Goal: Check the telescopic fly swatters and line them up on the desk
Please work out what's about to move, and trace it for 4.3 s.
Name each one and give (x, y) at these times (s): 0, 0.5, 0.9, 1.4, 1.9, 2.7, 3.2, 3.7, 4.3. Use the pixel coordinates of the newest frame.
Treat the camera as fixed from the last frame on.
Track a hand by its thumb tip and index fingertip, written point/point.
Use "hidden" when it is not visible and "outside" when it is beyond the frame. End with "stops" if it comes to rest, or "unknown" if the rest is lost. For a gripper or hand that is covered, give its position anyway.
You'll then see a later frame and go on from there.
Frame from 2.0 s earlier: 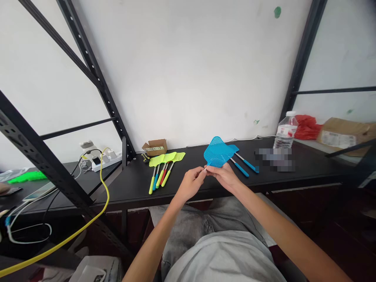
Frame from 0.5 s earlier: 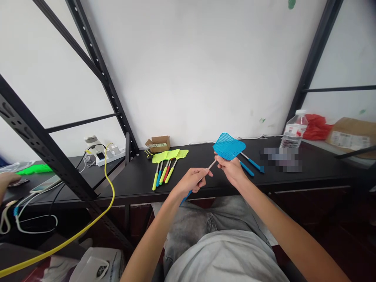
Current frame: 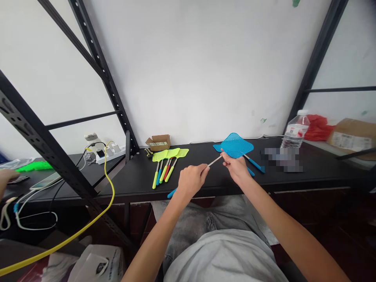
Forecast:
blue telescopic fly swatter: (216, 160) (216, 159) (211, 161) (213, 162) (217, 161) (223, 160) (229, 159) (226, 160) (234, 155)
left hand: (209, 169)/(206, 172) (205, 168)/(202, 170) (200, 168)/(200, 166) (203, 170)/(203, 168) (203, 170)/(203, 168) (205, 171)/(205, 167) (205, 171)/(205, 169) (201, 171)/(200, 169) (204, 172)/(204, 168)
right hand: (222, 153)/(223, 151) (227, 150)/(229, 149) (215, 160)/(211, 160) (217, 158)/(215, 160) (226, 154)/(223, 157) (212, 162)/(209, 165) (228, 154)/(224, 159) (229, 154)/(223, 158) (216, 160)/(212, 164)

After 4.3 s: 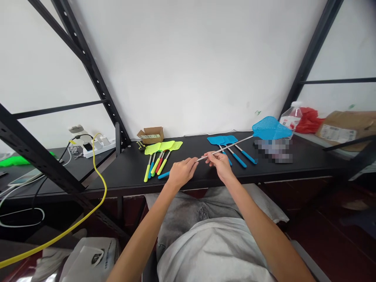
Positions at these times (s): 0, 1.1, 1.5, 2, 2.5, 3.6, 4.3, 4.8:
blue telescopic fly swatter: (227, 147) (222, 150) (222, 150) (206, 153) (193, 153) (201, 150) (196, 152) (191, 152)
left hand: (197, 164)/(197, 160) (183, 162)/(183, 161) (183, 161)/(183, 158) (180, 158)/(180, 158) (167, 156)/(166, 156) (178, 153)/(180, 152) (183, 151)/(186, 162) (177, 150)/(177, 162)
right hand: (209, 153)/(205, 156) (221, 145)/(216, 150) (215, 148)/(209, 151) (216, 148)/(210, 151) (220, 146)/(214, 149) (222, 145)/(216, 148) (217, 148)/(211, 150) (221, 146)/(214, 149)

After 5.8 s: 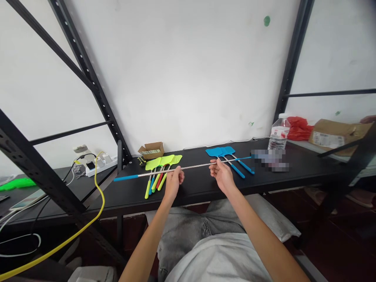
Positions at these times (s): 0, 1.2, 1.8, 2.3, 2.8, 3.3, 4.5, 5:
blue telescopic fly swatter: (194, 166) (203, 169) (193, 169) (190, 170) (187, 171) (185, 170) (190, 171) (196, 169)
left hand: (180, 167)/(182, 178) (192, 172)/(195, 186) (174, 168)/(173, 178) (173, 167)/(173, 179) (182, 168)/(182, 182) (174, 166)/(173, 177) (165, 169)/(168, 178) (183, 167)/(182, 180)
right hand: (218, 159)/(212, 162) (217, 160)/(211, 164) (231, 157)/(222, 159) (224, 158)/(217, 162) (213, 161)/(205, 165) (218, 159)/(212, 156) (227, 158)/(217, 156) (218, 158)/(208, 163)

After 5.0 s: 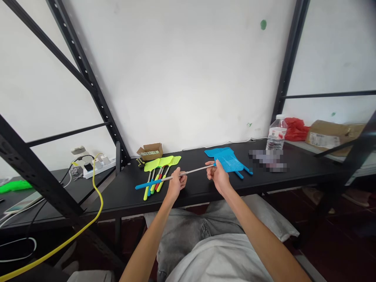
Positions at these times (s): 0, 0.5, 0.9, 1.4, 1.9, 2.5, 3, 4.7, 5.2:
blue telescopic fly swatter: (194, 170) (202, 168) (202, 168) (203, 169) (216, 166) (214, 167) (212, 167) (205, 162) (209, 162)
left hand: (182, 168)/(181, 181) (170, 168)/(172, 179) (176, 168)/(178, 182) (187, 171)/(186, 187) (180, 167)/(181, 181) (185, 170)/(182, 184) (189, 171)/(185, 184) unknown
right hand: (217, 159)/(207, 164) (227, 159)/(219, 164) (223, 159)/(213, 165) (213, 161)/(200, 163) (227, 158)/(215, 158) (225, 159)/(212, 160) (223, 159)/(211, 162) (211, 164)/(211, 158) (213, 164)/(213, 159)

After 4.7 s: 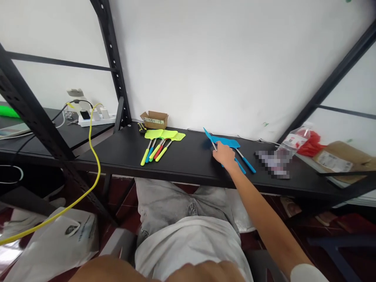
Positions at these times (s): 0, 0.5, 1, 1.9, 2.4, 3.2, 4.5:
blue telescopic fly swatter: (214, 146) (219, 148) (217, 149) (224, 147) stops
lime green telescopic fly swatter: (169, 145) (169, 145) (169, 145) (175, 147) (199, 150) (213, 158) (225, 154)
right hand: (217, 151)/(218, 144) (219, 151)/(220, 146) (217, 152)/(219, 150) (216, 154)/(211, 153) (215, 150)/(211, 150) (224, 150)/(220, 148) (251, 142)/(248, 141)

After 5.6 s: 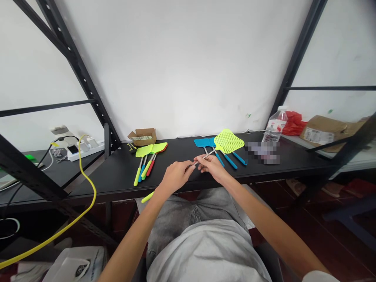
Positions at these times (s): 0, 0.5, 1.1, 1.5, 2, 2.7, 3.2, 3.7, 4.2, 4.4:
lime green telescopic fly swatter: (199, 161) (199, 162) (201, 159) (204, 156) (206, 155) (207, 154) (204, 154) (210, 153) (213, 149) (214, 149)
left hand: (194, 167)/(194, 170) (195, 167)/(195, 172) (196, 165)/(195, 174) (196, 164)/(195, 175) (193, 165)/(191, 175) (188, 165)/(187, 175) (187, 165)/(186, 171) (192, 166)/(189, 172) stops
right hand: (198, 157)/(195, 160) (197, 159)/(195, 163) (203, 152)/(200, 158) (208, 148)/(204, 155) (218, 142)/(214, 149) (224, 139)/(220, 146) (215, 143)/(210, 150) (197, 156)/(194, 161) (201, 151)/(197, 158) (203, 149)/(200, 157)

